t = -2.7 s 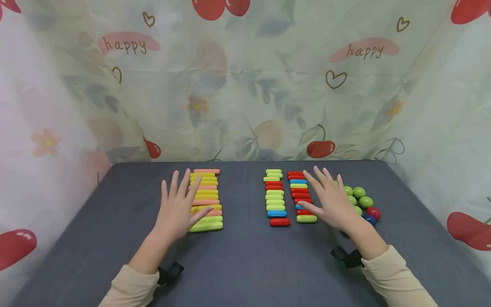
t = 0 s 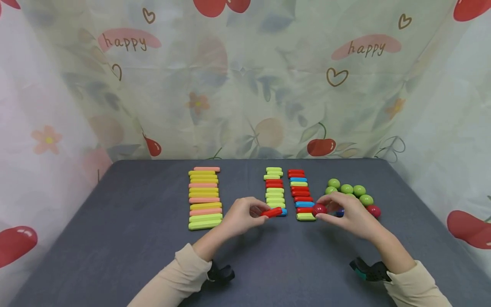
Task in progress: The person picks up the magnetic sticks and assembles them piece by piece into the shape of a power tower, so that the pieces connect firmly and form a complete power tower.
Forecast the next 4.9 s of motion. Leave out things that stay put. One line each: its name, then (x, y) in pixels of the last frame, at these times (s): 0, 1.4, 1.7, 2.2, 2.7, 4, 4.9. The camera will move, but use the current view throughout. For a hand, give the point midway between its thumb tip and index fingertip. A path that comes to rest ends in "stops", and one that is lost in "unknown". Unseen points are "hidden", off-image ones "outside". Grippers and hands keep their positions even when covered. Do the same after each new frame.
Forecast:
short red magnetic stick: (272, 212) (253, 251) (248, 246) (247, 245) (255, 247) (248, 241) (256, 245)
red magnetic ball: (319, 211) (257, 226) (247, 222) (244, 223) (246, 226) (230, 227) (237, 231)
short lime magnetic stick: (307, 217) (307, 217) (307, 217) (307, 219) (277, 224) (249, 222) (256, 225)
dark blue magnetic ball: (341, 213) (341, 213) (341, 213) (341, 213) (341, 213) hidden (273, 219)
left hand: (269, 213) (259, 225) (250, 220) (249, 220) (251, 224) (246, 221) (254, 224)
right hand: (314, 210) (274, 215) (304, 213) (307, 218) (280, 226) (331, 204) (275, 214)

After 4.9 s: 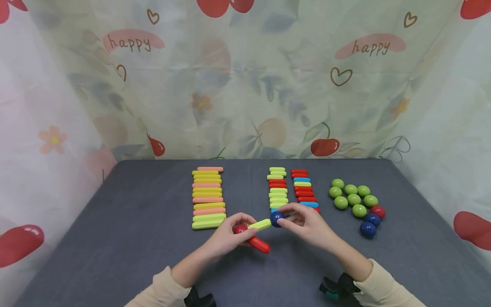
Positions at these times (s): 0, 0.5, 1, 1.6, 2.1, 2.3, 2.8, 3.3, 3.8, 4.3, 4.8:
short red magnetic stick: (259, 245) (269, 256) (267, 257) (264, 255) (267, 255) (268, 255) (270, 255) (265, 254) stops
red magnetic ball: (241, 231) (251, 261) (249, 265) (247, 265) (251, 266) (252, 266) (261, 274) (258, 272) stops
short lime magnetic stick: (259, 225) (259, 240) (254, 247) (250, 246) (253, 246) (254, 246) (254, 253) (249, 253) stops
dark blue magnetic ball: (277, 219) (267, 223) (259, 224) (252, 223) (254, 223) (253, 223) (247, 229) (239, 231) stops
short red magnetic stick: (309, 211) (309, 211) (309, 211) (311, 214) (278, 227) (268, 230) (265, 231) (258, 231) stops
green magnetic ball: (341, 202) (341, 202) (341, 202) (341, 202) (341, 202) (341, 202) (341, 202) (341, 202) (339, 203) (294, 216) (275, 226)
left hand: (257, 224) (263, 236) (260, 224) (253, 222) (255, 223) (257, 223) (260, 229) (252, 229) stops
right hand: (278, 214) (267, 217) (274, 210) (307, 214) (278, 227) (269, 230) (268, 226) (326, 193) (334, 199) (293, 212) (273, 223)

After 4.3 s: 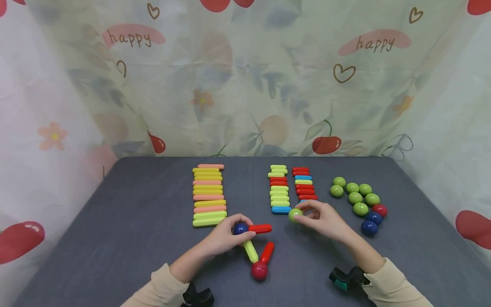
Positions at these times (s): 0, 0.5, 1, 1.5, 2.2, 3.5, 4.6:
short red magnetic stick: (267, 252) (265, 249) (265, 249) (263, 249) (263, 250) (276, 239) (279, 246)
red magnetic ball: (259, 271) (260, 268) (259, 268) (257, 268) (255, 270) (281, 258) (277, 266)
short lime magnetic stick: (250, 251) (250, 249) (249, 249) (248, 249) (246, 251) (263, 251) (261, 251)
dark blue magnetic ball: (241, 229) (238, 229) (238, 229) (238, 229) (237, 230) (246, 245) (247, 237)
green magnetic ball: (295, 215) (276, 225) (274, 225) (273, 225) (273, 225) (271, 217) (281, 228)
right hand: (294, 211) (274, 221) (271, 221) (271, 223) (268, 224) (269, 214) (307, 206)

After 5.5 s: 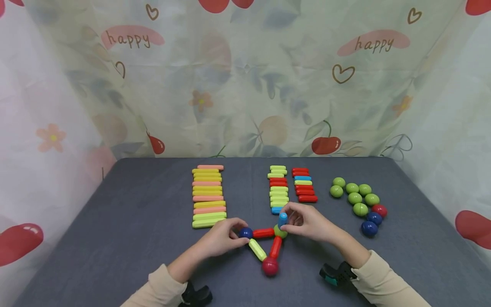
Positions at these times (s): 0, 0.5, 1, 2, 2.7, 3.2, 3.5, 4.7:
short red magnetic stick: (275, 247) (268, 259) (270, 260) (257, 246) (254, 249) (256, 245) (258, 249) (262, 229)
red magnetic ball: (270, 266) (254, 273) (256, 275) (241, 236) (244, 234) (248, 232) (246, 229) (274, 220)
short lime magnetic stick: (258, 249) (250, 252) (252, 251) (257, 228) (262, 233) (264, 231) (264, 231) (277, 237)
dark blue magnetic ball: (245, 234) (246, 233) (249, 233) (269, 220) (279, 232) (282, 231) (282, 231) (282, 259)
short red magnetic stick: (263, 233) (263, 240) (265, 241) (272, 236) (273, 245) (275, 244) (275, 244) (263, 248)
green magnetic ball: (281, 231) (281, 247) (283, 248) (274, 257) (267, 268) (264, 265) (264, 264) (248, 239)
short blue magnetic stick: (283, 220) (283, 235) (286, 237) (278, 247) (270, 258) (267, 254) (267, 255) (246, 231)
short blue magnetic stick: (277, 211) (277, 211) (283, 214) (273, 212) (281, 223) (284, 223) (284, 223) (283, 248)
left hand: (249, 232) (249, 230) (256, 256) (247, 234) (248, 231) (253, 237) (268, 259) (250, 239)
right hand: (281, 222) (284, 213) (285, 214) (272, 213) (280, 207) (282, 210) (280, 207) (274, 211)

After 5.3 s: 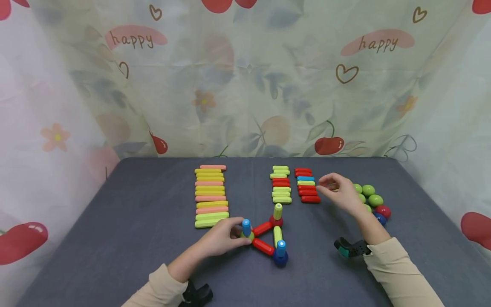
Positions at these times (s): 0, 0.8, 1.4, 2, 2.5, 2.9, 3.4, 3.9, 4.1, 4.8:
green magnetic ball: (338, 192) (336, 193) (284, 200) stops
green magnetic ball: (341, 183) (341, 183) (341, 183) (341, 183) (341, 183) (341, 183) (342, 183) (328, 173) (306, 177) (248, 215)
right hand: (315, 185) (331, 189) (287, 197) (284, 198) (314, 173) (338, 172) (337, 177) (325, 168) (304, 173) (249, 212)

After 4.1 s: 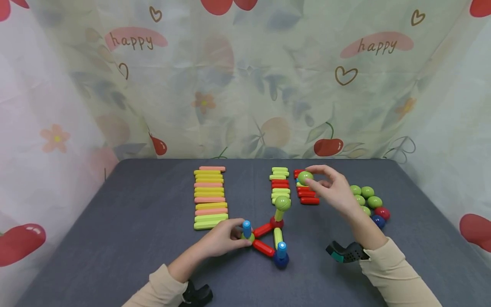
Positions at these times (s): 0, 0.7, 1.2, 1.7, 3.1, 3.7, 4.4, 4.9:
short blue magnetic stick: (247, 229) (247, 229) (247, 229) (247, 229) (247, 229) (247, 229) (247, 240) (246, 240)
green magnetic ball: (305, 178) (247, 216) (247, 219) (247, 219) (247, 219) (247, 219) (246, 226) (246, 227)
dark blue magnetic ball: (372, 232) (372, 232) (372, 232) (372, 232) (358, 225) (283, 241) (288, 241) (288, 241)
left hand: (250, 237) (254, 233) (252, 235) (252, 236) (252, 236) (252, 236) (251, 243) (221, 223)
right hand: (304, 174) (248, 214) (255, 209) (322, 192) (349, 221) (284, 234) (286, 238) (286, 239)

